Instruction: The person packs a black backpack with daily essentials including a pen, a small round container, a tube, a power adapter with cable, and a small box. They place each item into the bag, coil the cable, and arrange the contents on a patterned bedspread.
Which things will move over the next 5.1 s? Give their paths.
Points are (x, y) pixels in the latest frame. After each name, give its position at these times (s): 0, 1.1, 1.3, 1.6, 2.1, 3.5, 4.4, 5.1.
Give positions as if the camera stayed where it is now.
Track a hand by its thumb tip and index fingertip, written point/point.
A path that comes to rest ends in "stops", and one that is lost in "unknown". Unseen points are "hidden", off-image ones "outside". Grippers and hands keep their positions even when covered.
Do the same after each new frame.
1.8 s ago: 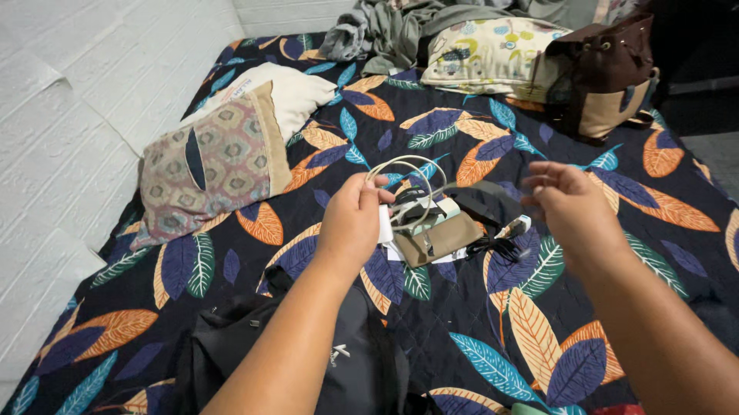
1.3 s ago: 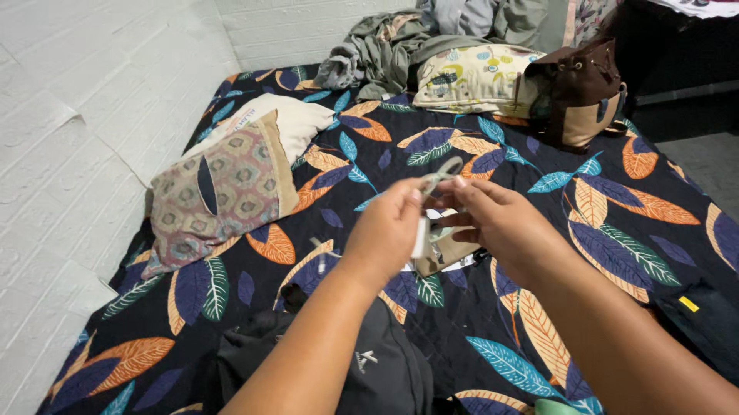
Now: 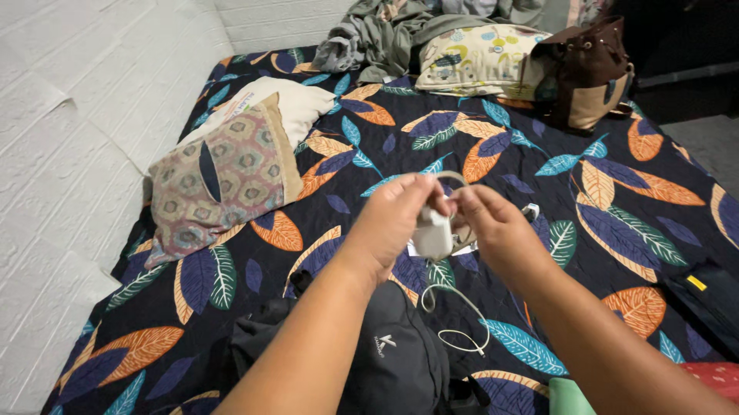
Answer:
white power adapter with cable: (432, 234) (438, 214) (432, 262) (464, 225) (423, 216) (428, 221) (457, 256) (431, 223)
left hand: (430, 176)/(441, 199) (426, 189)/(430, 211) (447, 192)/(455, 220) (427, 147)/(450, 166) (424, 189)/(422, 196) (398, 166)/(420, 179) (441, 182)/(455, 211) (435, 206)/(422, 217)
right hand: (464, 197)/(447, 204) (452, 201)/(450, 197) (462, 185)/(458, 183) (457, 212)/(448, 202) (421, 254)/(416, 249) (416, 269)/(397, 262) (468, 189)/(455, 198) (441, 232)/(441, 232)

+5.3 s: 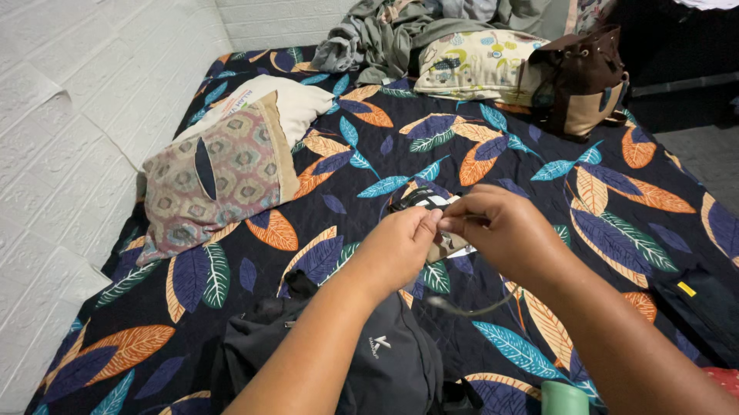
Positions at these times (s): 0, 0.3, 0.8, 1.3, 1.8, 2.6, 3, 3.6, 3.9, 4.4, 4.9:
white power adapter with cable: (441, 225) (434, 278) (435, 215) (406, 216) (431, 278) (432, 248) (431, 246) (436, 245) (428, 238) (417, 244) (414, 240)
left hand: (436, 215)/(430, 234) (457, 213)/(454, 244) (383, 146)/(397, 180) (395, 166)/(405, 179) (436, 201)/(449, 237) (433, 210)/(434, 224) (430, 207)/(429, 225) (430, 202)/(433, 205) (419, 200)/(418, 194) (406, 205)/(407, 216) (407, 213)/(402, 224)
right hand: (447, 225)/(449, 225) (463, 202)/(461, 203) (439, 232)/(427, 227) (420, 256)/(413, 250) (444, 217)/(435, 217) (455, 207)/(443, 209) (462, 201)/(455, 193) (457, 198)/(444, 200) (457, 196)/(434, 212) (433, 221)/(433, 210) (454, 213)/(449, 213)

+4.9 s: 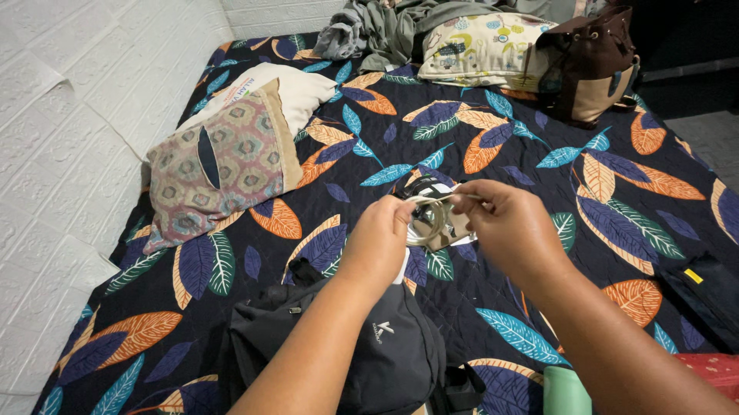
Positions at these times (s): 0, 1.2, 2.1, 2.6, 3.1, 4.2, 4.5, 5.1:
white power adapter with cable: (418, 228) (427, 239) (424, 235) (445, 268) (435, 300) (438, 345) (425, 347) (364, 350)
black backpack: (337, 341) (337, 341) (337, 341) (337, 341) (337, 341) (334, 351) (331, 354) (305, 375)
left hand: (411, 201)/(406, 212) (424, 199)/(427, 208) (400, 196)/(412, 192) (374, 262)/(355, 241) (388, 333)/(395, 294) (393, 383)/(404, 335) (372, 373)/(364, 337) (286, 374)/(255, 357)
right hand: (459, 201)/(454, 200) (460, 197)/(432, 215) (437, 219)/(415, 222) (457, 254)/(446, 257) (447, 285)/(435, 287) (449, 331)/(436, 333) (435, 333)/(423, 336) (372, 335)/(365, 341)

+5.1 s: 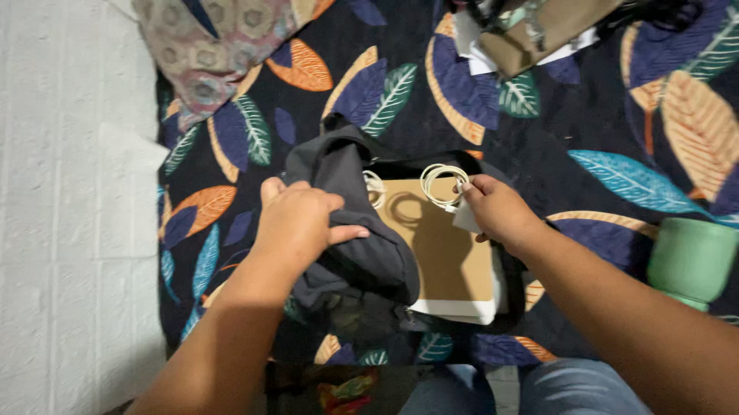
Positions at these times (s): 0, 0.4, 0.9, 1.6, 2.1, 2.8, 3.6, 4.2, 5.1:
white power adapter with cable: (455, 201) (410, 211) (379, 189) hidden hidden hidden hidden hidden hidden
black backpack: (375, 242) (359, 242) (356, 239) (368, 235) (374, 231) (389, 232) (368, 221) stops
black plastic packet with white label: (497, 9) (497, 9) (497, 9) (497, 9) (497, 9) (497, 9) (497, 9) (497, 9) outside
left hand: (362, 237)/(329, 222) (336, 236)/(302, 218) (354, 239)/(326, 214) (388, 240)/(361, 212) (399, 241)/(380, 208) (459, 268)/(450, 228) (521, 116)/(525, 94) (518, 40)/(509, 3) outside
right hand: (463, 185)/(455, 191) (421, 203)/(423, 204) (378, 205)/(374, 205) (380, 206)/(385, 189) (414, 181)/(425, 166) (451, 220)/(448, 193) (603, 131)/(580, 112) (590, 87)/(572, 78) outside

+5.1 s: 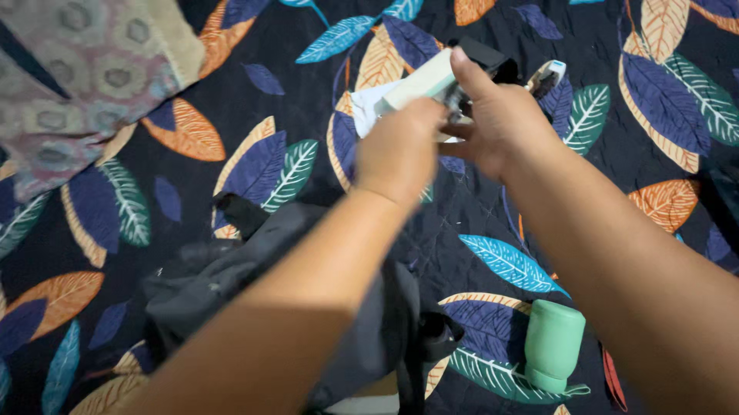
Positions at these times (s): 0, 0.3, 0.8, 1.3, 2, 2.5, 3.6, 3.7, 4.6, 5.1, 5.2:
black backpack: (283, 317) (283, 317) (283, 317) (283, 317) (283, 317) (283, 317) (242, 360) (239, 369) (269, 348) (270, 333) (269, 337)
black plastic packet with white label: (462, 98) (435, 121) (417, 155) (404, 206) (374, 237) (477, 201) (332, 279) (325, 281) (320, 296) (319, 327) (307, 333)
left hand: (429, 129)/(440, 122) (464, 189)/(474, 187) (351, 157)/(407, 130) (384, 214)/(419, 192) (389, 238)/(370, 240) (405, 274)/(394, 228) (130, 369)/(166, 350) (125, 370)/(160, 354) (257, 301)/(176, 276) (236, 308)/(167, 259) (227, 309)/(181, 259)
right hand: (464, 67)/(455, 82) (467, 112)/(466, 102) (451, 146)/(449, 135) (396, 222)/(408, 189) (398, 310)/(393, 237) (478, 227)/(473, 215) (339, 296)/(337, 298) (327, 297)/(327, 302) (324, 320)/(322, 312) (328, 351)/(321, 347) (318, 357)/(313, 355)

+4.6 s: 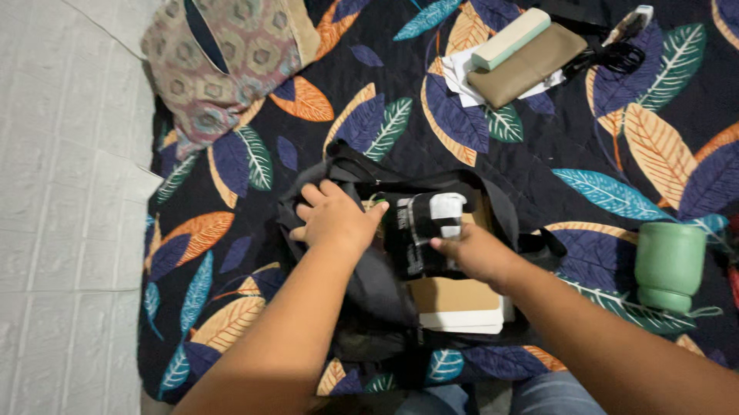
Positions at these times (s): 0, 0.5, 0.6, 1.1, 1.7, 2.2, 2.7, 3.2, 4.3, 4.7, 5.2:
black plastic packet with white label: (425, 231) (425, 255) (414, 261) (412, 234) (388, 242) (385, 217) (384, 217) hidden hidden (362, 237) (362, 237)
left hand: (383, 208)/(324, 190) (360, 229)/(315, 183) (353, 229)/(323, 187) (335, 238)/(325, 196) (329, 235)/(334, 195) (343, 233)/(360, 206) (354, 244)/(358, 218) (358, 243)/(366, 215) (401, 242)/(403, 223) (467, 227)/(467, 200) (519, 208)/(522, 182)
right hand: (432, 242)/(428, 240) (436, 268)/(427, 270) (426, 273)/(420, 277) (419, 240)/(415, 244) (396, 256)/(405, 270) (370, 226)/(375, 230) (368, 227)/(367, 230) (335, 234)/(338, 231) (452, 244)/(450, 204) (508, 228)/(507, 186) (593, 217)/(599, 173)

